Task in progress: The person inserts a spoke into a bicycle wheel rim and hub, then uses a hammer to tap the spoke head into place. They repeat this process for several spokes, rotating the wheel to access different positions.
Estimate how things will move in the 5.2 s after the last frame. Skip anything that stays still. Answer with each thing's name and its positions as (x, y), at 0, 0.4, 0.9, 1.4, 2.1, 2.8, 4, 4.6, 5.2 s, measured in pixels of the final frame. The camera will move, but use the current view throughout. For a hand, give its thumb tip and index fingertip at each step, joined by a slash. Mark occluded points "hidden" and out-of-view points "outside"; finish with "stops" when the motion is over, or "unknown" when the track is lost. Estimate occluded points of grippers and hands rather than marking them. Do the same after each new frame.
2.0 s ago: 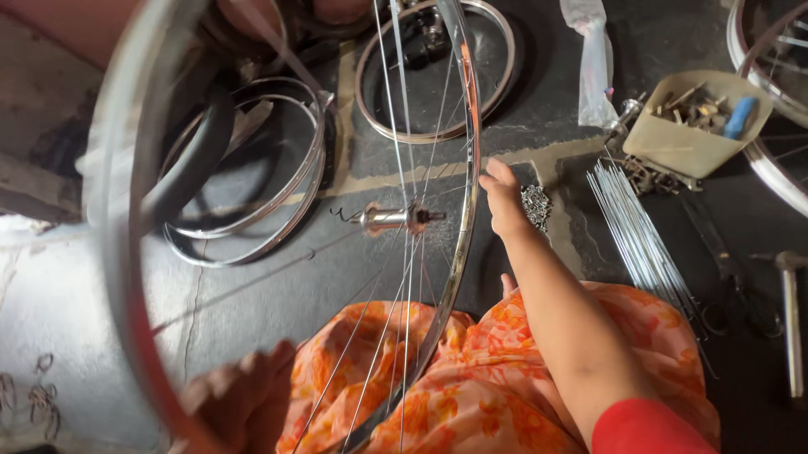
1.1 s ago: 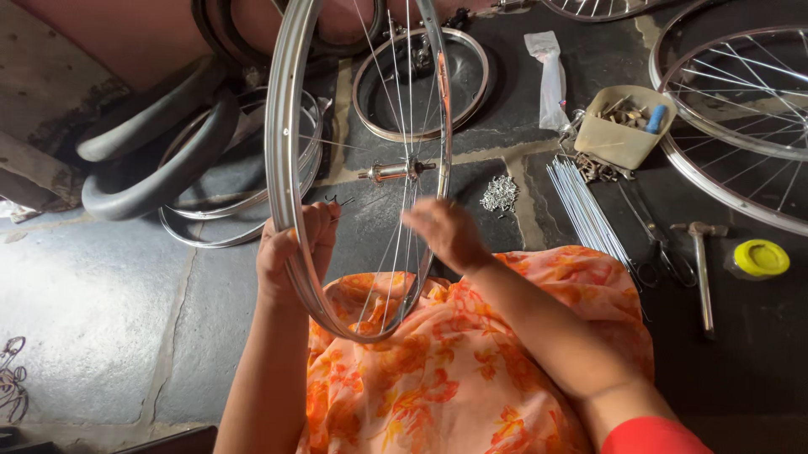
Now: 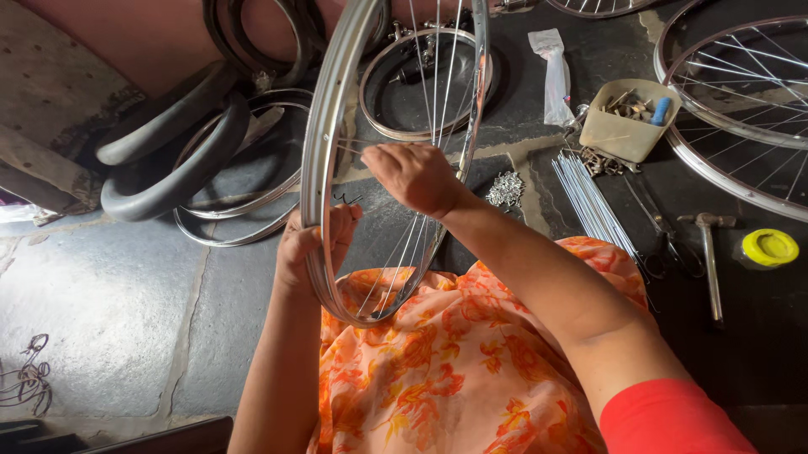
partly laced silver bicycle wheel: (401, 145) (406, 149) (401, 157) (394, 164) (393, 163) (397, 162) (397, 164) (399, 166) (407, 166)
left hand: (320, 231)/(322, 246) (314, 237)/(318, 251) (281, 242)/(282, 249) (262, 245)/(264, 254) (265, 249)/(271, 258) (277, 250)/(281, 258) (283, 249)/(289, 258) (280, 255)/(287, 262) (289, 261)/(298, 264)
right hand: (364, 158)/(369, 150) (393, 144)/(407, 132) (395, 147)/(388, 146) (387, 143)/(376, 140) (446, 134)/(439, 122) (422, 129)/(420, 121) (397, 149)/(374, 124) (409, 127)/(403, 82) (431, 114)/(443, 126)

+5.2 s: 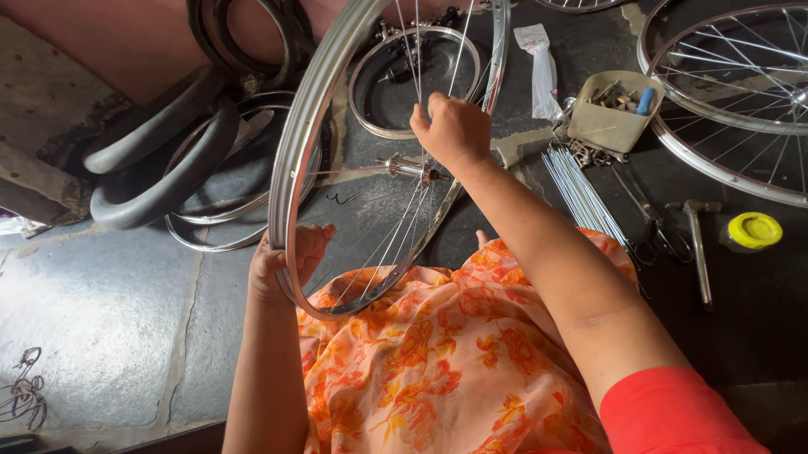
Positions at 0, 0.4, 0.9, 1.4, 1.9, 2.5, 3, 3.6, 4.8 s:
partly laced silver bicycle wheel: (398, 160) (398, 160) (387, 159) (378, 163) (377, 158) (385, 158) stops
left hand: (283, 258)/(291, 261) (282, 261)/(293, 264) (271, 265)/(277, 269) (260, 275)/(265, 276) (259, 273)/(266, 274) (265, 275)/(273, 276) (268, 280)/(276, 279) (266, 288)/(273, 284) (269, 292)/(272, 286)
right hand: (420, 108)/(432, 120) (428, 95)/(419, 95) (444, 132)/(444, 128) (428, 149)/(430, 159) (413, 123)/(418, 124) (421, 121)/(432, 100) (444, 95)/(441, 94) (439, 100)/(442, 89) (440, 93)/(434, 91)

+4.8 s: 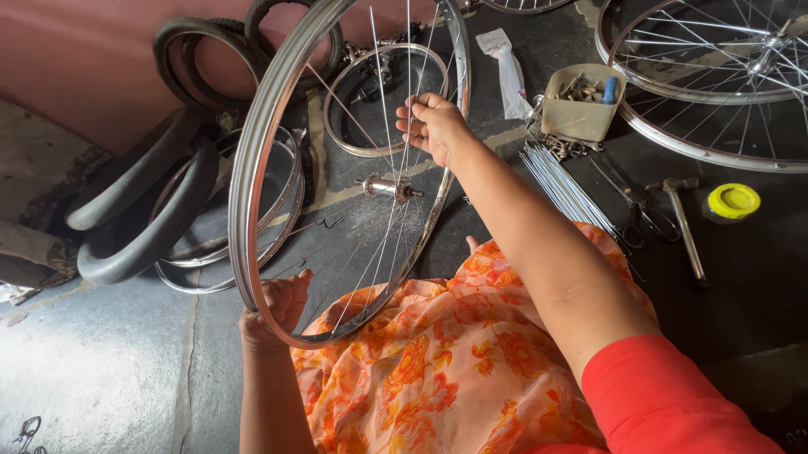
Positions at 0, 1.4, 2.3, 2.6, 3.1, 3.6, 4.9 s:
partly laced silver bicycle wheel: (370, 179) (370, 180) (361, 174) (362, 170) (383, 159) (366, 163) (375, 163)
left hand: (269, 322)/(271, 316) (265, 325)/(271, 318) (249, 312)/(264, 313) (269, 311)/(277, 303) (328, 309)/(340, 301) (324, 316)/(336, 310) (309, 165)/(304, 154)
right hand: (414, 104)/(407, 103) (417, 104)/(411, 102) (404, 106)/(399, 105) (398, 103)/(392, 103) (401, 93)/(394, 92) (380, 96)/(371, 95) (385, 110)/(377, 110)

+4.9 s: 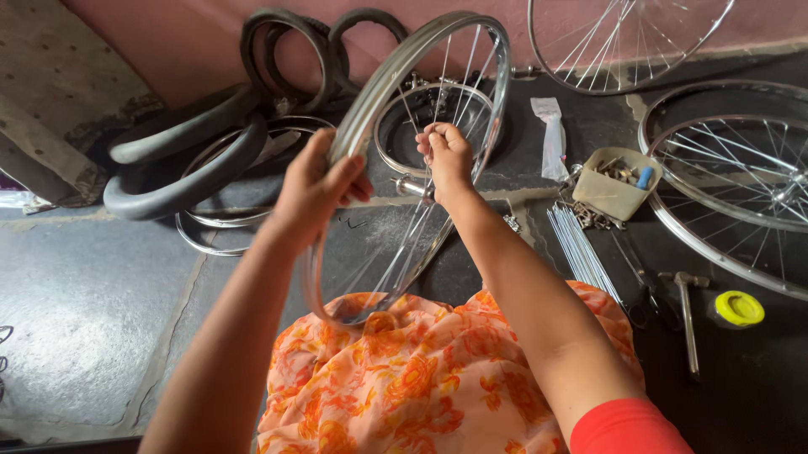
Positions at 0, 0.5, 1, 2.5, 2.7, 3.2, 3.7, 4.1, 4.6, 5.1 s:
partly laced silver bicycle wheel: (412, 179) (435, 178) (413, 190) (399, 189) (409, 173) (425, 186) (435, 182) (427, 183) stops
left hand: (357, 162)/(354, 151) (401, 253)/(375, 207) (411, 159)/(427, 138) (386, 200)/(393, 175) (425, 211)/(422, 191) (453, 234)/(468, 218) (475, 222)/(480, 218) (464, 229)/(468, 237) (456, 224)/(464, 221) (464, 216)/(475, 211)
right hand: (431, 134)/(424, 132) (434, 157)/(426, 153) (420, 177)/(414, 173) (486, 260)/(483, 258) (470, 285)/(463, 283) (472, 317)/(464, 315) (476, 314)/(472, 314) (470, 327)/(464, 326) (517, 288)/(509, 286) (477, 219)/(472, 211)

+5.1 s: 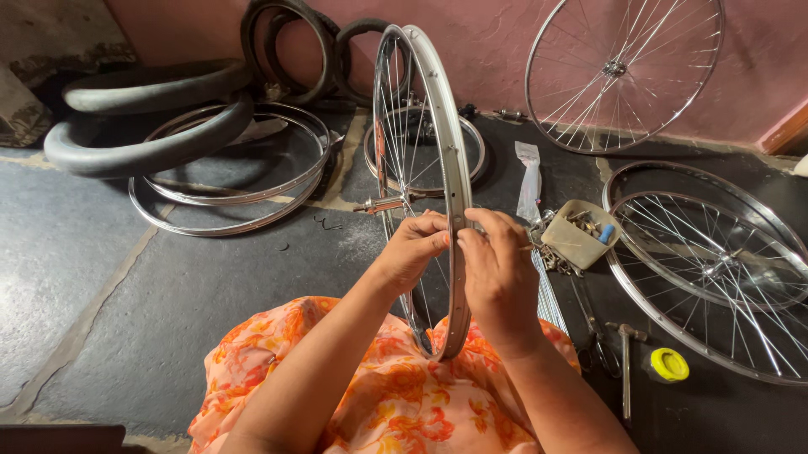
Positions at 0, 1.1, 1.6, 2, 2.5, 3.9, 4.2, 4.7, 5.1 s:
left hand: (450, 236)/(460, 232) (446, 239)/(452, 236) (440, 238)/(454, 214) (445, 242)/(460, 233) (444, 242)/(458, 238) (442, 246)/(453, 241) (443, 240)/(461, 236) (432, 240)/(441, 240) (434, 241)/(438, 242)
right hand: (467, 240)/(464, 232) (457, 242)/(459, 233) (461, 260)/(453, 237) (470, 279)/(486, 248) (453, 321)/(468, 285) (451, 325)/(458, 291) (451, 327)/(462, 293) (431, 332)/(463, 299) (429, 335)/(460, 304)

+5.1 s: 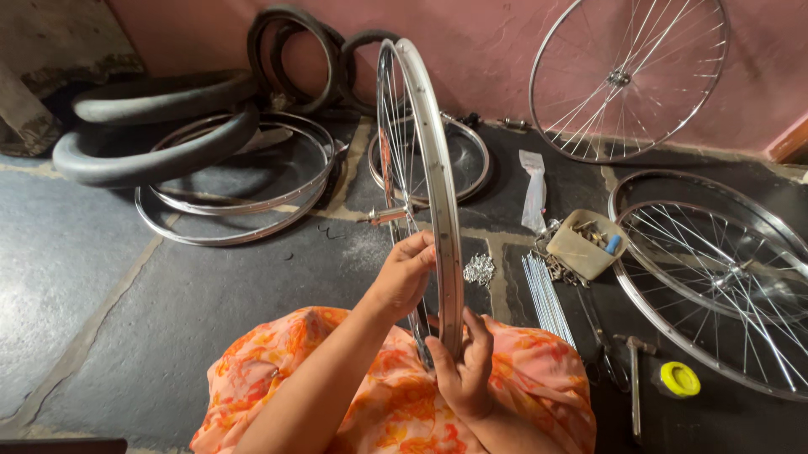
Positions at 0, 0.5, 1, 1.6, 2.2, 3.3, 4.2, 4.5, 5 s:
partly laced silver bicycle wheel: (415, 209) (419, 210) (421, 207) (422, 205) (426, 206) (379, 203) (401, 190) (409, 190) (411, 195)
left hand: (438, 250)/(442, 251) (443, 251)/(452, 248) (477, 275)/(468, 229) (450, 332)/(441, 273) (455, 342)/(450, 279) (327, 252)/(343, 171) (382, 157)/(398, 89) (382, 157)/(399, 91) (397, 167)/(417, 96)
right hand: (434, 345)/(464, 313) (432, 346)/(464, 314) (458, 332)/(477, 298) (466, 85)/(443, 64) (466, 85)/(441, 78) (417, 258)/(412, 240) (368, 273)/(366, 269) (387, 261)/(399, 248) (369, 277)/(372, 272)

